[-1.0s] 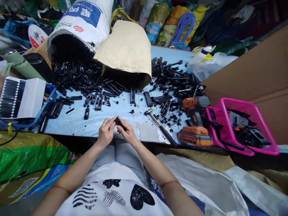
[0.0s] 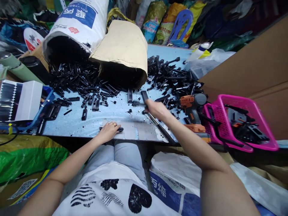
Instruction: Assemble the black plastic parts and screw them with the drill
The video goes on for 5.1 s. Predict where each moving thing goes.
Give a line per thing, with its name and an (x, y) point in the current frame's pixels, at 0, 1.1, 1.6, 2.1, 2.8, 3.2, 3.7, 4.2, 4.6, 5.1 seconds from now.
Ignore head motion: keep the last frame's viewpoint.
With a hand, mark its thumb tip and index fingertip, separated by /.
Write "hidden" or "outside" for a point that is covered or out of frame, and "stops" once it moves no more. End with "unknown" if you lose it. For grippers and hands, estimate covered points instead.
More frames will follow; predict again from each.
wide ribbed black plastic base: (112, 129) (112, 128) (113, 128) (112, 129) (110, 130) (113, 130) (119, 129) (115, 130) (116, 130) (113, 151)
long black plastic arm: (143, 105) (128, 133) (132, 134) (132, 134) (132, 134) (132, 134) (132, 134) (129, 135) (126, 134) (128, 155)
left hand: (118, 131)/(120, 127) (126, 135)/(124, 126) (109, 111)/(109, 110) (102, 126)/(102, 125) (107, 138)/(102, 141) (109, 134)/(105, 137) (118, 137)/(117, 127) (122, 137)/(120, 128) (118, 135)/(117, 128) (113, 144)/(112, 146)
right hand: (145, 107)/(147, 106) (129, 134)/(130, 130) (128, 118)/(125, 116) (121, 129)/(124, 130) (104, 132)/(100, 124) (107, 130)/(101, 124) (124, 131)/(122, 123) (126, 137)/(122, 128) (128, 135)/(134, 129) (132, 153)/(134, 147)

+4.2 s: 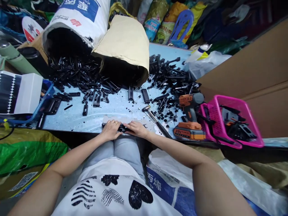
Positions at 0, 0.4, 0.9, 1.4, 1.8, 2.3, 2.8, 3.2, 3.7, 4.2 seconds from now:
wide ribbed black plastic base: (116, 126) (117, 126) (116, 145) (118, 152) (114, 148) (124, 145) (116, 97) stops
long black plastic arm: (129, 131) (127, 130) (130, 149) (134, 153) (129, 150) hidden hidden hidden hidden hidden
wide ribbed black plastic base: (130, 93) (130, 93) (130, 93) (130, 93) (130, 93) (130, 93) (132, 92) (120, 112) (117, 117) (120, 115)
short slotted black plastic link: hidden hidden hidden hidden hidden hidden (98, 95) (99, 105) (105, 117) (110, 117)
left hand: (123, 133)/(121, 124) (119, 131)/(118, 124) (117, 137)/(114, 140) (117, 139)/(115, 148) (114, 142)/(110, 144) (126, 159)/(131, 140) (105, 93)/(101, 87) (99, 107)/(99, 104) (106, 118)/(107, 113) (111, 118)/(113, 111)
right hand: (126, 133)/(123, 124) (129, 131)/(134, 126) (135, 147)/(136, 142) (135, 142)/(134, 147) (134, 145)/(136, 144) (127, 128)/(122, 119) (130, 90)/(134, 84) (121, 115)/(122, 107) (113, 119)/(111, 112) (116, 119)/(113, 109)

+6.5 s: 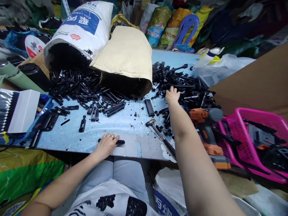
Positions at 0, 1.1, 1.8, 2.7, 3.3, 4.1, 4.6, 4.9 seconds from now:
wide ribbed black plastic base: (112, 142) (109, 142) (109, 141) (120, 140) (118, 141) (119, 141) (116, 141) (121, 140)
long black plastic arm: hidden (126, 149) (124, 147) (138, 151) (138, 151) (138, 151) (138, 151) (133, 147)
left hand: (116, 142)/(119, 136) (123, 153)/(120, 139) (122, 150)/(119, 140) (139, 115)/(139, 113) (107, 134)/(107, 133) (109, 137)/(108, 133) (113, 146)/(112, 144) (123, 146)/(121, 137)
right hand: (168, 93)/(167, 92) (128, 152)/(130, 147) (129, 147)/(129, 144) (159, 113)/(156, 112) (129, 141)/(130, 143) (126, 149)/(125, 141) (116, 152)/(115, 139) (136, 150)/(145, 147)

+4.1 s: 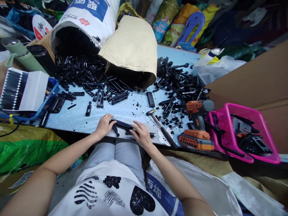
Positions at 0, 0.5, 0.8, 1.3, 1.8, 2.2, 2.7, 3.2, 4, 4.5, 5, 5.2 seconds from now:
wide ribbed black plastic base: (123, 125) (120, 125) (124, 125) (127, 178) (123, 112) (112, 103) stops
long black plastic arm: (140, 134) (140, 134) (135, 131) (146, 178) hidden hidden hidden hidden hidden hidden hidden hidden
wide ribbed black plastic base: (150, 100) (150, 100) (150, 100) (150, 100) (150, 98) (141, 104) (120, 125) (125, 122) (125, 127) (132, 130) (142, 142) (147, 142)
short slotted black plastic link: (89, 109) (89, 109) (89, 109) (89, 109) (89, 109) (85, 112) (105, 117) (113, 120) (116, 120) (118, 130) (131, 146) (135, 146)
left hand: (115, 121)/(114, 117) (118, 129)/(116, 128) (126, 129)/(125, 122) (117, 167)/(127, 168) (131, 119)/(128, 108) (95, 106)/(89, 103) (107, 118)/(107, 115) (115, 120)/(116, 114) (114, 115)/(117, 112) (118, 127)/(109, 134) (131, 147)/(125, 150) (136, 149)/(128, 150)
right hand: (130, 130)/(129, 124) (121, 132)/(120, 122) (138, 134)/(146, 132) (154, 193)/(143, 167) (146, 98)/(151, 95) (141, 103)/(142, 100) (124, 127)/(119, 122) (123, 115)/(120, 110) (125, 122)/(122, 113) (129, 137)/(126, 121) (142, 151)/(140, 139) (143, 153)/(144, 142)

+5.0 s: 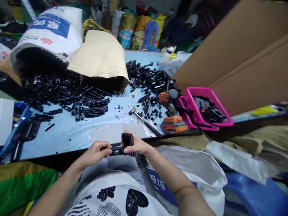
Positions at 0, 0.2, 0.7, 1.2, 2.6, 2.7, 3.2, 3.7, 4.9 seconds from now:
wide ribbed black plastic base: (128, 143) (143, 144) (242, 110) (173, 112) (100, 126) (100, 124) (107, 123) (110, 131) (223, 99)
short slotted black plastic link: (116, 149) (125, 150) (231, 107) hidden hidden hidden hidden hidden hidden
short slotted black plastic link: (55, 112) (55, 112) (55, 112) (55, 112) (98, 129) (98, 128) (103, 130) (104, 138) hidden
left hand: (114, 151)/(111, 156) (120, 151)/(115, 154) (104, 136)/(102, 130) (74, 132)/(68, 127) (99, 128)/(100, 120) (99, 127)/(100, 118) (103, 131)/(107, 131) (100, 139)/(102, 145) (111, 140)/(109, 131)
right hand: (125, 151)/(124, 140) (127, 153)/(127, 142) (232, 105)/(245, 109) (171, 110)/(161, 110) (103, 127)/(100, 117) (102, 127)/(99, 117) (110, 128)/(106, 118) (114, 142)/(107, 128) (201, 98)/(211, 98)

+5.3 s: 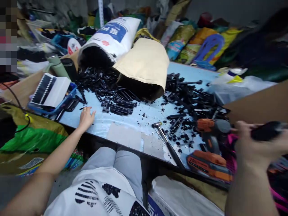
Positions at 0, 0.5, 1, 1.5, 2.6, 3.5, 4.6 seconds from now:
wide ribbed black plastic base: (199, 140) (129, 126) (129, 133) (127, 133) (136, 140) (134, 134) (130, 126)
short slotted black plastic link: hidden (105, 108) (118, 135) (118, 141) (114, 161) (123, 131) (123, 125)
left hand: (96, 112)/(93, 108) (107, 112)/(107, 112) (115, 139)/(113, 139) (121, 130)/(122, 126) (114, 161)/(114, 160) (127, 134)/(128, 133) (123, 126)/(126, 119)

